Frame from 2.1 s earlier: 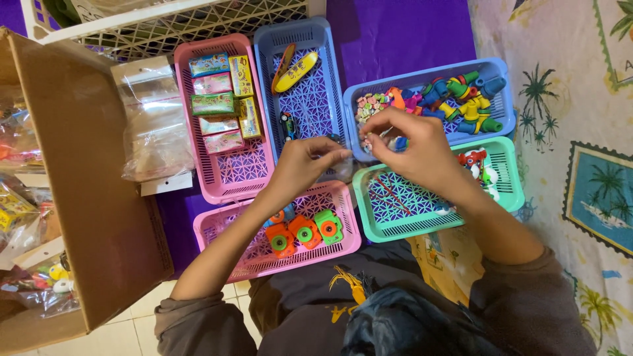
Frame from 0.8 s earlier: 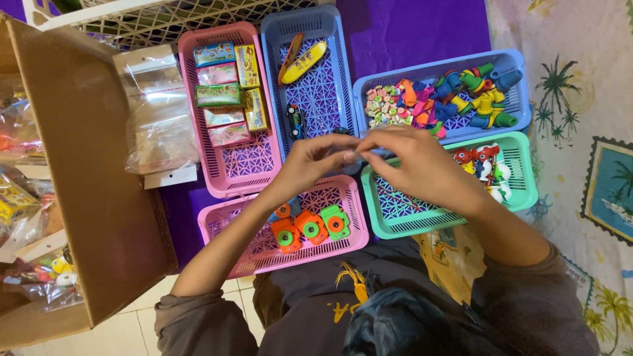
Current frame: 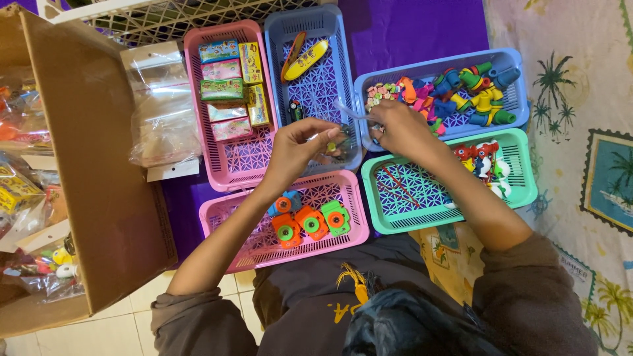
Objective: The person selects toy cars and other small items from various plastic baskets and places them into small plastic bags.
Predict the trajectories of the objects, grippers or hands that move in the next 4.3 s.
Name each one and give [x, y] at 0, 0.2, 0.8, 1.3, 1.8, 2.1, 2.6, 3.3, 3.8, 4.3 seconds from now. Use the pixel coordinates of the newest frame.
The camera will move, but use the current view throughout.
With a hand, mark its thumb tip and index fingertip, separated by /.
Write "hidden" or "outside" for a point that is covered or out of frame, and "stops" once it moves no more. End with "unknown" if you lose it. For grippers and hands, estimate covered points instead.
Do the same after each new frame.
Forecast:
small clear zip bag: [339, 136] [339, 137] [351, 135] [357, 139] [358, 141] [360, 139] [360, 140] [361, 151] [340, 128] [342, 127]
small patterned bead: hidden hidden [395, 106] [372, 130] [366, 148] [367, 151] hidden hidden hidden hidden
left hand: [336, 131]/[339, 126] [337, 131]/[340, 126] [346, 133]/[349, 131] [355, 137]/[360, 129] [353, 139]/[359, 131] [354, 140]/[360, 132] [351, 136]/[356, 128] [355, 147]/[354, 123] [339, 134]/[333, 132] [339, 136]/[334, 133]
right hand: [374, 133]/[373, 125] [373, 133]/[371, 125] [396, 105]/[398, 97] [378, 129]/[368, 122] [377, 128]/[365, 122] [381, 127]/[368, 123] [378, 146]/[370, 129] [383, 139]/[375, 138] [393, 116]/[383, 106] [381, 134]/[379, 130]

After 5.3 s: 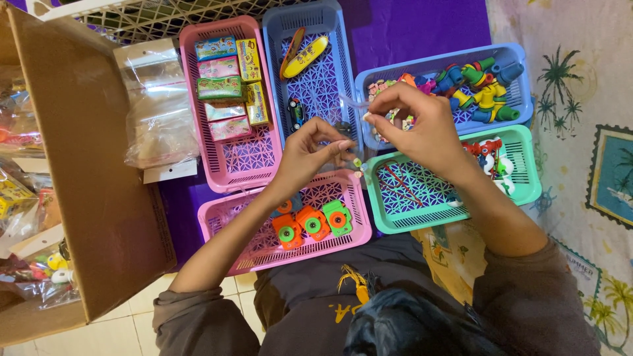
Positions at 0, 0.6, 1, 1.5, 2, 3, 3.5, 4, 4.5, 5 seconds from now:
small clear zip bag: [352, 136] [356, 137] [347, 149] [332, 115] [333, 113] [354, 131] [353, 126] [322, 102] [327, 115] [324, 104]
left hand: [347, 142]/[342, 137] [353, 147]/[346, 139] [355, 173]/[357, 144] [340, 141]/[340, 129] [340, 141]/[339, 131] [356, 162]/[357, 152] [353, 149]/[359, 143] [334, 134]/[346, 125] [346, 148]/[349, 124] [346, 151]/[349, 122]
right hand: [372, 117]/[368, 105] [362, 151]/[349, 141] [352, 170]/[344, 172] [394, 93]/[385, 84] [384, 119]/[377, 108] [382, 117]/[377, 106] [369, 124]/[358, 124] [372, 118]/[362, 108] [368, 137]/[367, 132] [374, 125]/[371, 117]

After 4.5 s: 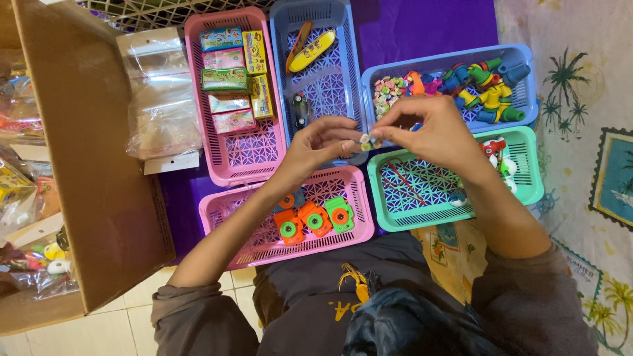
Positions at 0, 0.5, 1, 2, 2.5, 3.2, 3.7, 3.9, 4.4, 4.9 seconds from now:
small clear zip bag: [333, 111] [331, 100] [324, 102] [321, 100] [321, 100] [331, 105] [356, 132] [358, 130] stops
left hand: [351, 145]/[355, 121] [351, 147]/[355, 119] [343, 132]/[350, 122] [339, 133]/[347, 123] [340, 133]/[347, 124] [344, 140]/[353, 128] [355, 163]/[364, 137] stops
right hand: [375, 134]/[374, 129] [381, 122]/[378, 114] [398, 105]/[387, 92] [383, 110]/[380, 104] [380, 112]/[376, 104] [384, 110]/[377, 94] [373, 104]/[367, 99] [375, 107]/[364, 104] [373, 119]/[363, 116] [375, 117]/[366, 112]

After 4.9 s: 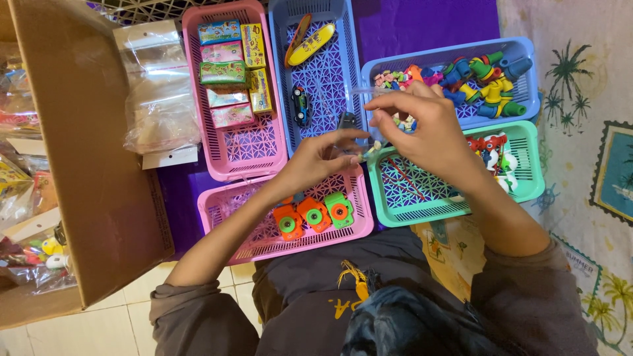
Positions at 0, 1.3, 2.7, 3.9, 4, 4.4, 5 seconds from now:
small clear zip bag: [362, 124] [320, 93] [319, 90] [358, 118] [349, 113] [324, 97] [319, 90]
small patterned bead: hidden hidden [392, 101] [372, 144] [371, 135] [366, 123] [364, 113]
left hand: [360, 163]/[368, 134] [331, 122]/[344, 107] [331, 121]/[343, 106] [356, 149]/[367, 130] [353, 145]/[364, 125] [335, 127]/[349, 109] [328, 120]/[347, 105]
right hand: [378, 113]/[368, 107] [385, 122]/[385, 106] [401, 107]/[385, 93] [386, 103]/[371, 102] [405, 96]/[387, 92] [404, 102]/[392, 92] [396, 122]/[395, 116]

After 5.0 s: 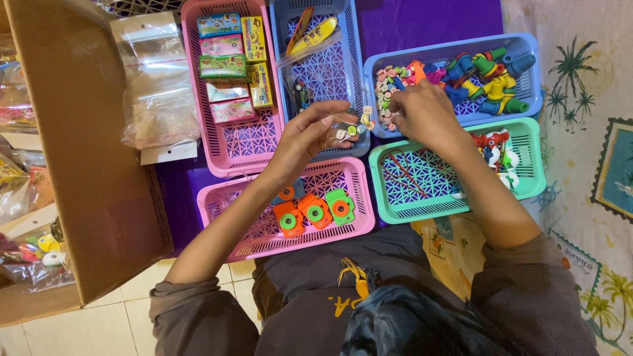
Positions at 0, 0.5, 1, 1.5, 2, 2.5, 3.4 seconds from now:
small clear zip bag: [321, 87] [319, 85] [320, 85] [321, 85] [325, 89] [362, 124] [339, 95]
small patterned bead: hidden hidden hidden hidden [400, 100] [391, 93] [382, 120]
left hand: [331, 118]/[349, 102] [326, 115]/[345, 102] [326, 115]/[344, 102] [326, 116]/[344, 102] [331, 119]/[348, 105] [352, 143]/[370, 131] [347, 130]/[361, 113]
right hand: [397, 120]/[396, 113] [404, 115]/[400, 116] [406, 113]/[402, 109] [409, 109]/[406, 108] [404, 104]/[397, 101] [397, 90]/[400, 91] [423, 76]/[420, 48]

